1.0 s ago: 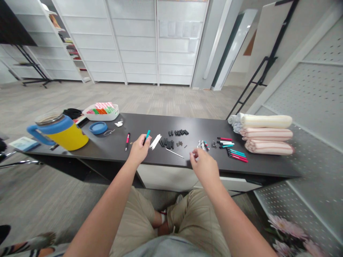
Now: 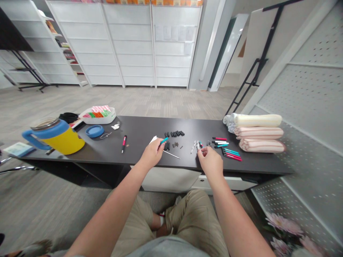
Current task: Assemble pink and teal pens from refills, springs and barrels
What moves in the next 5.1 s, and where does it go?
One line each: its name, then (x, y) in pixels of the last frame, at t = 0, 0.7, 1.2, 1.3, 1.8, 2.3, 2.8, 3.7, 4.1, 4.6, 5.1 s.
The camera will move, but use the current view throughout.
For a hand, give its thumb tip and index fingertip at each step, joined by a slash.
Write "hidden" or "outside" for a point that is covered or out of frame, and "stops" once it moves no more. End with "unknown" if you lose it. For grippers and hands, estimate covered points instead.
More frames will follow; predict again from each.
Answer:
teal pen barrel: (163, 142) (170, 149) (170, 149) (171, 150) (156, 138) (157, 138) (160, 140) (164, 144) (164, 142) (158, 138) (158, 138)
left hand: (164, 145)/(165, 144) (169, 151)/(170, 151) (169, 152)/(171, 151) (170, 152)/(172, 151) (157, 139)/(161, 141) (158, 140)/(162, 142) (160, 142)/(163, 143) (165, 146)/(168, 147) (164, 145)/(166, 147) (159, 140)/(163, 142) (160, 140)/(163, 143)
right hand: (200, 151)/(201, 152) (179, 152)/(178, 150) (176, 151)/(174, 151) (174, 151)/(173, 149) (195, 150)/(198, 151) (191, 151)/(195, 153) (187, 151)/(187, 153) (169, 144)/(167, 144) (171, 143)/(168, 137) (204, 150)/(205, 147) (202, 149)/(204, 150)

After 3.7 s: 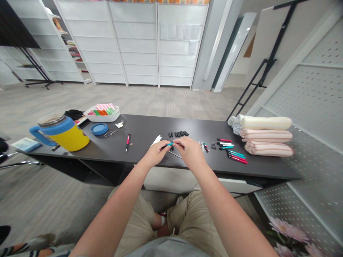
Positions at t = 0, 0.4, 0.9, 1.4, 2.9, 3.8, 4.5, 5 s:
teal pen barrel: (169, 144) (169, 142) (163, 138) (163, 138) (161, 140) (161, 140) (158, 140) (158, 139)
white pen refill: (175, 154) (175, 154) (175, 154) (175, 154) (175, 154) (175, 154) (165, 147) (164, 147)
left hand: (170, 146)/(173, 147) (169, 145)/(171, 147) (164, 140)/(168, 142) (165, 140)/(168, 143) (162, 139)/(162, 134) (165, 140)/(165, 139) (161, 138)/(156, 135) (160, 137)/(154, 135)
right hand: (174, 144)/(172, 144) (177, 143)/(174, 137) (209, 151)/(210, 149) (207, 150)/(209, 151) (187, 156)/(186, 155) (183, 150)/(183, 150) (165, 149)/(165, 149) (165, 150)/(165, 150)

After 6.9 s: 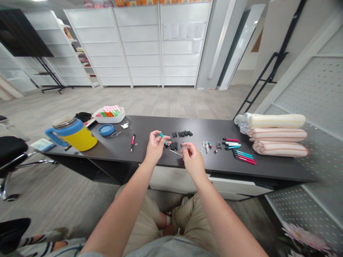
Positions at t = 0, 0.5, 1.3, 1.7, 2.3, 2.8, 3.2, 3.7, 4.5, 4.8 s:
teal pen barrel: (163, 138) (164, 138) (172, 148) (173, 149) (167, 143) (168, 143) (171, 145) stops
white pen refill: (175, 152) (175, 152) (181, 153) (181, 152) (180, 142) (179, 139) (176, 142) (175, 143) hidden hidden
left hand: (166, 137)/(160, 134) (167, 138)/(163, 134) (180, 152)/(178, 149) (180, 153)/(179, 153) (174, 144)/(174, 147) (174, 143)/(174, 145) (175, 145)/(177, 149) stops
right hand: (184, 149)/(181, 147) (180, 155)/(181, 157) (187, 154)/(186, 156) (187, 151)/(186, 152) (181, 144)/(181, 144) (185, 137)/(184, 139) (179, 140)/(177, 142) (176, 143)/(174, 144) stops

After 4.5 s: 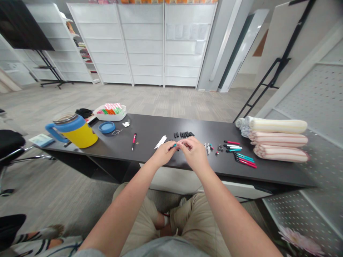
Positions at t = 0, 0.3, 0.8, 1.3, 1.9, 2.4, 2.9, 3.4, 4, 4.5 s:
teal pen barrel: (174, 146) (173, 146) (166, 143) (163, 141) (166, 142) stops
white pen refill: hidden hidden (164, 133) (156, 131) stops
left hand: (178, 147)/(181, 149) (178, 147)/(180, 149) (168, 137)/(169, 144) (159, 131)/(164, 135) (159, 131)/(160, 134) (160, 131)/(161, 136) (161, 131)/(162, 137) (162, 133)/(161, 139) (162, 133)/(160, 140) (161, 133)/(159, 140)
right hand: (179, 143)/(177, 144) (179, 143)/(177, 144) (184, 142)/(177, 141) (176, 149)/(171, 146) (173, 149)/(173, 147) stops

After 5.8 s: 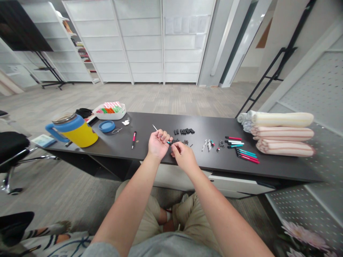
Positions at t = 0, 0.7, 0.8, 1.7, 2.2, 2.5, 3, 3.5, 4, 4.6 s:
left hand: (161, 131)/(158, 138) (161, 131)/(159, 138) (161, 131)/(159, 138) (161, 132)/(158, 139) (161, 132)/(158, 139) (161, 132)/(158, 139) (154, 128)/(159, 137) (162, 127)/(163, 131) stops

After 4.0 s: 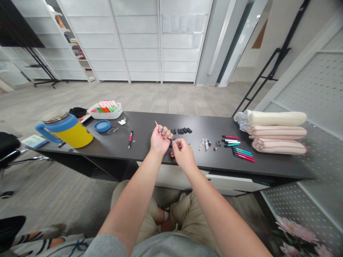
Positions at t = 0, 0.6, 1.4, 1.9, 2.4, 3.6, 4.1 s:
left hand: (160, 124)/(160, 132) (161, 125)/(160, 132) (159, 125)/(160, 132) (160, 124)/(161, 132) (159, 124)/(162, 131) (166, 130)/(169, 129) (163, 130)/(168, 132)
right hand: (173, 143)/(174, 144) (173, 143)/(174, 144) (173, 143)/(173, 145) (173, 142)/(173, 145) (174, 143)/(173, 145) (182, 152)/(181, 155) (186, 153)/(184, 155)

